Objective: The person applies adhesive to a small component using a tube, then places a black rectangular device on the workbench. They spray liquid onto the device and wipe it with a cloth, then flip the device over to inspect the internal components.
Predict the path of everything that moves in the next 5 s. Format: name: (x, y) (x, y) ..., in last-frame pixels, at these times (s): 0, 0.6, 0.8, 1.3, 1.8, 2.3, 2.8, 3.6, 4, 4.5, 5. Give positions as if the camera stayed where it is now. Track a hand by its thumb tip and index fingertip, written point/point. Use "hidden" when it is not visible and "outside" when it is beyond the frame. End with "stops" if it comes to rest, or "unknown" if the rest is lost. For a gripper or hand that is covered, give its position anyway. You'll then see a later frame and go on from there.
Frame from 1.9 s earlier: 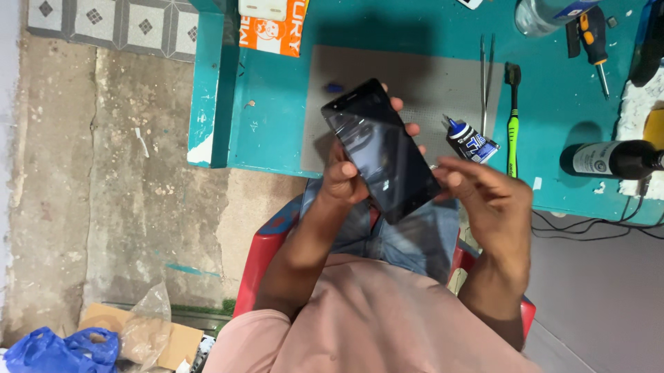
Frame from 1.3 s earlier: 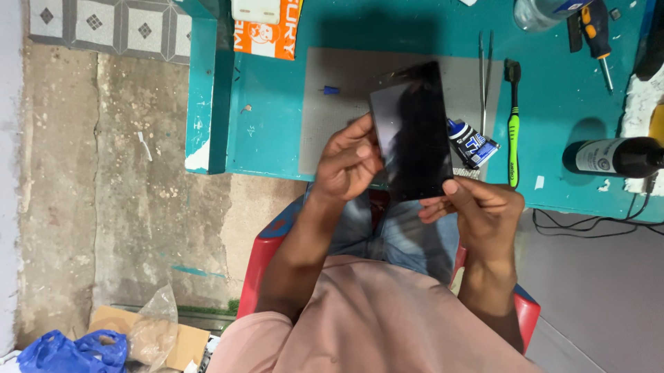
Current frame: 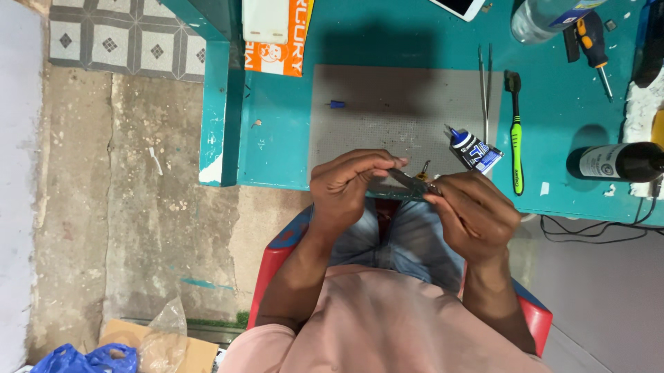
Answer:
black phone screen assembly with silver back: (413, 183) (427, 159) (414, 156) (397, 163) (394, 158) (389, 153) stops
black and blue glue tube: (474, 151) (474, 151) (474, 151) (474, 151) (474, 151) (474, 151) (470, 148) (501, 174) (496, 163) (476, 167) (473, 184)
small blue glue cap: (337, 105) (337, 105) (337, 105) (337, 105) (337, 105) (337, 105) (337, 105) (334, 103) (344, 101) (368, 142) (394, 165)
left hand: (379, 164)/(390, 161) (374, 174)/(381, 150) (380, 178)/(390, 189) (352, 166)/(366, 164) (353, 169)/(353, 165) (351, 167)/(332, 176) (347, 132)/(343, 98) (333, 107)/(332, 98) (340, 107)/(337, 98) (371, 150)/(370, 138) (394, 170)/(395, 154)
right hand: (426, 188)/(437, 184) (446, 175)/(432, 161) (415, 172)/(407, 161) (455, 168)/(442, 172) (437, 152)/(437, 170) (440, 159)/(459, 184) (481, 149)/(504, 148) (522, 152)/(532, 129) (513, 166)/(531, 141) (487, 178)/(497, 162) (474, 191)/(496, 171)

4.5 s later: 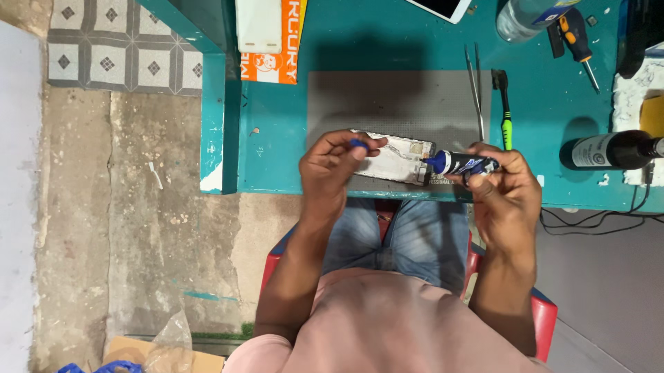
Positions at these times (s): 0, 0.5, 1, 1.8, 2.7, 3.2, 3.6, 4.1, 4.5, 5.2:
black and blue glue tube: (464, 164) (462, 179) (461, 186) (463, 197) (472, 212) (477, 205) (486, 200) (480, 199) stops
small blue glue cap: (359, 144) (385, 165) (395, 180) hidden hidden (369, 201) (326, 201) hidden hidden hidden
left hand: (362, 151)/(361, 139) (385, 170)/(385, 154) (396, 185)/(400, 170) (417, 204)/(420, 190) (367, 190)/(365, 183) (372, 193)/(373, 186) (325, 194)/(317, 159) (304, 217)/(304, 178) (297, 232)/(298, 201) (286, 207)/(293, 167)
right hand: (475, 173)/(484, 158) (463, 187)/(483, 166) (462, 191)/(480, 171) (462, 203)/(480, 185) (472, 214)/(487, 199) (481, 209)/(495, 193) (484, 204)/(499, 188) (481, 204)/(492, 191) stops

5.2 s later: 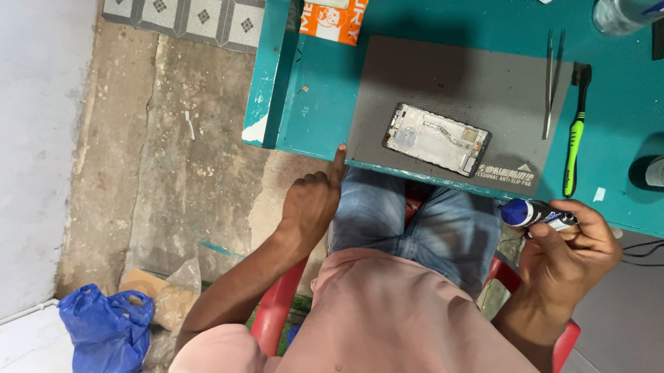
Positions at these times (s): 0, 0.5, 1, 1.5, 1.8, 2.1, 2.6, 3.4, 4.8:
black and blue glue tube: (537, 214) (491, 213) (509, 215) (507, 214) (508, 215) (507, 215) (507, 217) (506, 226) (509, 234)
small blue glue cap: hidden (390, 189) (436, 205) (444, 206) (444, 207) (446, 207) (447, 208) (445, 208) (446, 220)
left hand: (324, 184)/(340, 144) (385, 194)/(387, 178) (431, 213)/(437, 196) (435, 216)/(442, 201) (438, 216)/(444, 201) (439, 215)/(444, 202) (434, 214)/(446, 206) (440, 217)/(445, 200) (441, 231)/(451, 209)
right hand: (539, 222)/(553, 209) (490, 220)/(509, 204) (505, 222)/(530, 204) (505, 223)/(531, 202) (504, 223)/(530, 205) (503, 225)/(528, 207) (504, 226)/(528, 209) (492, 234)/(523, 229) (499, 240)/(532, 235)

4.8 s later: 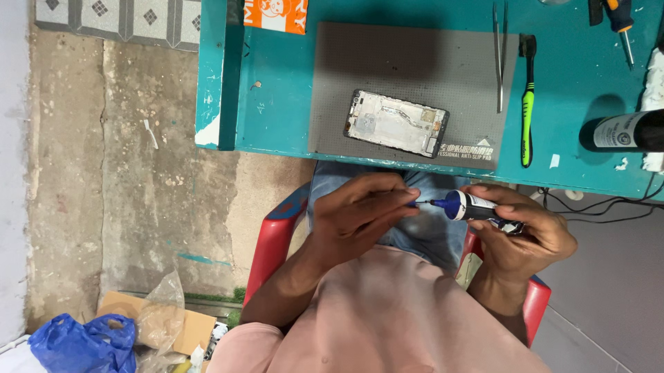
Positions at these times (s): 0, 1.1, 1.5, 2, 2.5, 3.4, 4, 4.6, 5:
black and blue glue tube: (477, 209) (477, 210) (478, 216) (477, 217) (475, 221) (480, 196) stops
small blue glue cap: (412, 204) (411, 213) (416, 219) (416, 221) (430, 224) (440, 200) (445, 187) (440, 187) (440, 185)
left hand: (410, 215)/(415, 192) (411, 227)/(411, 208) (411, 229)/(413, 208) (416, 232)/(417, 211) (424, 234)/(428, 213) (425, 200)/(441, 188) (428, 199)/(441, 187) (429, 192)/(442, 176) (430, 205)/(447, 191)
right hand: (468, 216)/(499, 207) (472, 213)/(500, 207) (474, 217)/(495, 203) (459, 226)/(494, 206) (448, 230)/(486, 208) (456, 201)/(483, 181) (454, 198)/(480, 178) (453, 197)/(481, 182) (459, 198)/(476, 176)

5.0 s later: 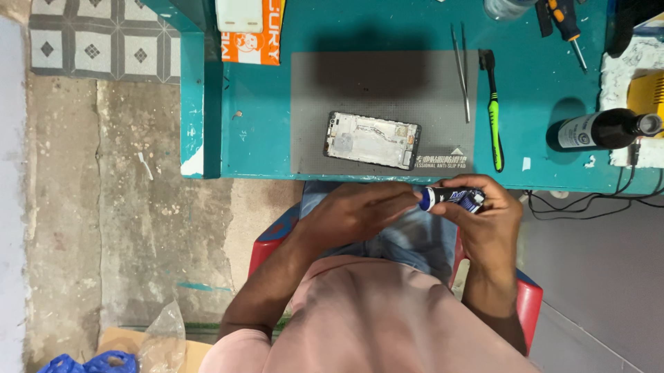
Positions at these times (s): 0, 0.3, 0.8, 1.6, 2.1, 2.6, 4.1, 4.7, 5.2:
black and blue glue tube: (451, 199) (448, 195) (576, 55) hidden hidden hidden hidden hidden (588, 56)
small blue glue cap: (413, 193) (414, 192) (554, 32) hidden hidden hidden hidden hidden (559, 36)
left hand: (405, 213)/(417, 198) (400, 206)/(411, 193) (386, 184)/(395, 164) (296, 179)/(311, 188) (293, 171)/(304, 167) (300, 178)/(305, 166) (265, 181)/(228, 174) (208, 175)/(188, 166) (205, 176)/(172, 168)
right hand: (434, 204)/(447, 182) (438, 203)/(446, 179) (565, 93)/(559, 98) (470, 178)/(467, 171) (459, 176)/(455, 175) (459, 175)/(455, 173) (448, 176)/(445, 171) (449, 175)/(446, 170) (434, 171)/(434, 161)

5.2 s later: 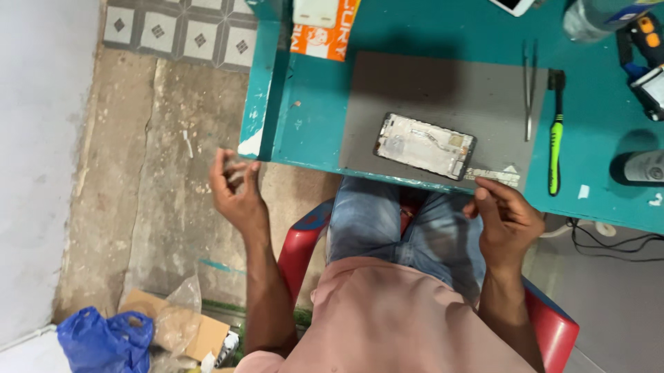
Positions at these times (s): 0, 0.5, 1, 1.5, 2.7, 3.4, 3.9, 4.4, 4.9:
black phone screen assembly with silver back: (425, 146) (425, 146) (422, 152) (445, 160) (444, 201) (449, 223) (444, 223) (439, 222) (435, 197)
left hand: (255, 163)/(226, 151) (241, 148)/(233, 140) (297, 185)/(296, 172) (395, 178)/(395, 161) (423, 182)/(430, 186) (437, 203)/(437, 196) (437, 203)/(439, 194) (431, 199)/(435, 194) (407, 177)/(418, 171)
right hand: (481, 190)/(481, 180) (449, 185)/(469, 157) (427, 185)/(460, 124) (437, 192)/(518, 146) (463, 210)/(476, 200) (476, 199)/(478, 199) (470, 213)/(479, 203) (467, 202)/(472, 205) (456, 220)/(466, 203)

